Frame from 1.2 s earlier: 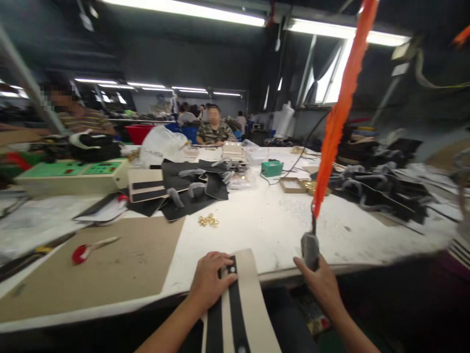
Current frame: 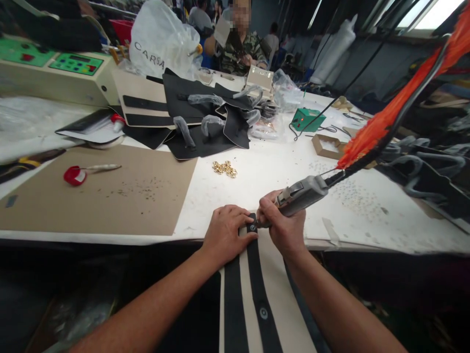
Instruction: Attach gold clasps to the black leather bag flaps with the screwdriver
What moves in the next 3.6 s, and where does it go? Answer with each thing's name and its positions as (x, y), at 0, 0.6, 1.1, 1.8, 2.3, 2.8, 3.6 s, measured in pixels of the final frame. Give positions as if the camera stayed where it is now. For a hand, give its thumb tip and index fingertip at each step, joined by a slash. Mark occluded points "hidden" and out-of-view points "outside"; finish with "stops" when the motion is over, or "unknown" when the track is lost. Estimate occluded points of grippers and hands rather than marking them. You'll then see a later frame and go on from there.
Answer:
gray electric screwdriver: (297, 198) (270, 198) (295, 198) (338, 198) (359, 240) (363, 235) (363, 235)
black and beige bag flap with handle: (258, 294) (248, 292) (250, 289) (254, 284) (256, 286) (260, 310) outside
right hand: (260, 199)/(266, 209) (247, 210)/(256, 216) unknown

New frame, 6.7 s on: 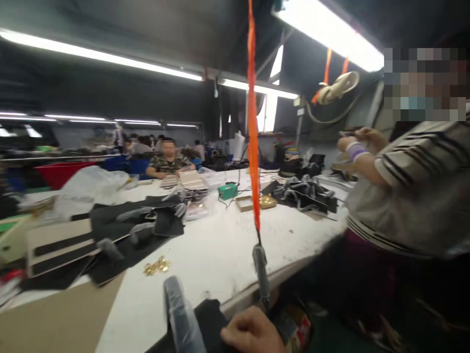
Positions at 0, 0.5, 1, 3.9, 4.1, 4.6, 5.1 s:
black and beige bag flap with handle: (192, 335) (334, 319) hidden hidden hidden hidden hidden
right hand: (238, 340)/(237, 318) (334, 268)/(325, 273) (291, 233)/(292, 231) (129, 306)/(129, 313) (87, 329)/(84, 329) outside outside

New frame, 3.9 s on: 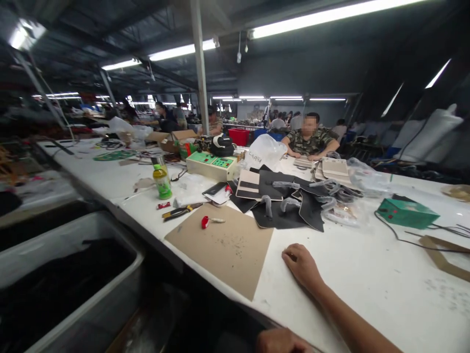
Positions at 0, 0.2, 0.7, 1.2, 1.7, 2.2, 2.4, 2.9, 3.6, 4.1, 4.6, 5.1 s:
small cream-handled screwdriver: (217, 220) (217, 220) (214, 222) (214, 219) (212, 218) (214, 218) (215, 218) (230, 211) (360, 263) (346, 253) (321, 252) (320, 254)
left hand: outside (250, 314)/(256, 320) (207, 229)/(197, 215) (206, 226)/(199, 213) (205, 226)/(199, 214) (206, 225)/(199, 214) (206, 225)/(199, 214) (209, 221)/(201, 211) (289, 246)/(291, 244) (297, 250)/(296, 251) (300, 263)/(297, 260) (299, 263)/(299, 261)
right hand: (284, 253)/(283, 258) (264, 247)/(262, 244) (218, 224)/(217, 222) (215, 219)/(214, 219) (211, 219)/(211, 220) (213, 218)/(212, 220) (214, 218)/(214, 220) (234, 211)/(234, 213) (367, 268)/(360, 265) (352, 251)/(343, 249) (321, 247)/(315, 251) (318, 249)/(314, 253)

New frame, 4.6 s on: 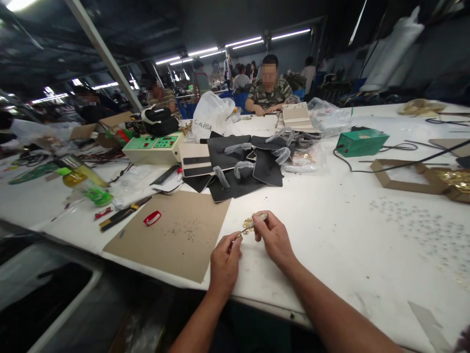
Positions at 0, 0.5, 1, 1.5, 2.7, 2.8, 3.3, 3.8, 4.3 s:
small cream-handled screwdriver: (255, 223) (254, 225) (253, 226) (268, 213) (256, 223) (254, 226) (251, 228) (251, 228) (246, 230)
small gold clasp: (239, 234) (239, 237) (239, 236) hidden (206, 227) stops
small gold clasp: hidden hidden hidden hidden (243, 236) (242, 236) (242, 236) (242, 236) (231, 235)
left hand: (240, 238)/(243, 234) (240, 239)/(244, 234) (240, 240)/(243, 235) (212, 235)/(214, 234) (238, 240)/(240, 236) (239, 241)/(240, 237) (239, 240)/(242, 236) (240, 240)/(242, 237) (229, 238)/(234, 236)
right hand: (255, 217)/(254, 221) (253, 219)/(253, 223) (251, 221)/(252, 227) (272, 206)/(270, 211) (257, 216)/(257, 222) (254, 219)/(254, 225) (250, 225)/(250, 228) (249, 226)/(250, 228) (244, 230)/(244, 230)

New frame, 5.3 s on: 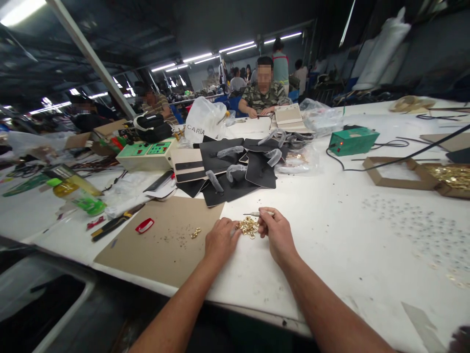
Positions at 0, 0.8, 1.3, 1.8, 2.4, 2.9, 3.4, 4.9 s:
small cream-handled screwdriver: (258, 214) (237, 227) (165, 231) (135, 226) (135, 224) (146, 222) (168, 247) (245, 207)
small gold clasp: hidden (215, 247) (179, 257) hidden hidden (161, 262) (167, 256) hidden
left hand: (238, 230)/(240, 225) (210, 245)/(216, 241) (177, 261)/(183, 256) (166, 263)/(171, 263) (166, 264)/(174, 261) (157, 261)/(164, 258) (164, 261)/(166, 257) (191, 239)/(196, 231)
right hand: (260, 208)/(260, 212) (241, 222)/(244, 221) (162, 228)/(170, 226) (127, 229)/(133, 227) (128, 225)/(136, 223) (143, 217)/(152, 218) (165, 241)/(173, 246) (248, 202)/(251, 205)

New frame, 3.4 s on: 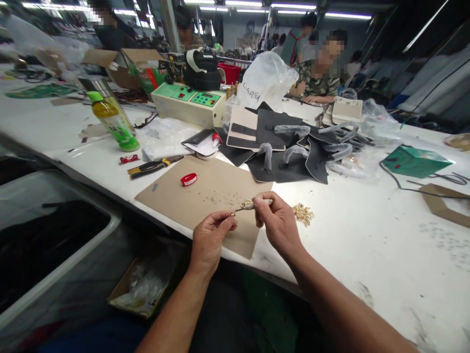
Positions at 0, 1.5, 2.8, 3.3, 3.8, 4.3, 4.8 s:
small cream-handled screwdriver: (253, 205) (328, 189) (317, 205) (315, 205) (338, 197) (342, 195) (330, 198)
small gold clasp: hidden hidden (288, 211) (288, 211) (278, 212) (238, 202) (238, 202)
left hand: (235, 218)/(229, 214) (261, 204)/(263, 198) (294, 213)/(289, 211) (294, 212)/(289, 211) (285, 212)/(283, 213) (297, 209)/(295, 204) (298, 203)/(291, 205)
right hand: (256, 198)/(255, 206) (340, 185)/(331, 189) (317, 200)/(314, 204) (315, 201)/(311, 205) (347, 187)/(336, 197) (351, 186)/(339, 196) (338, 188)/(328, 198)

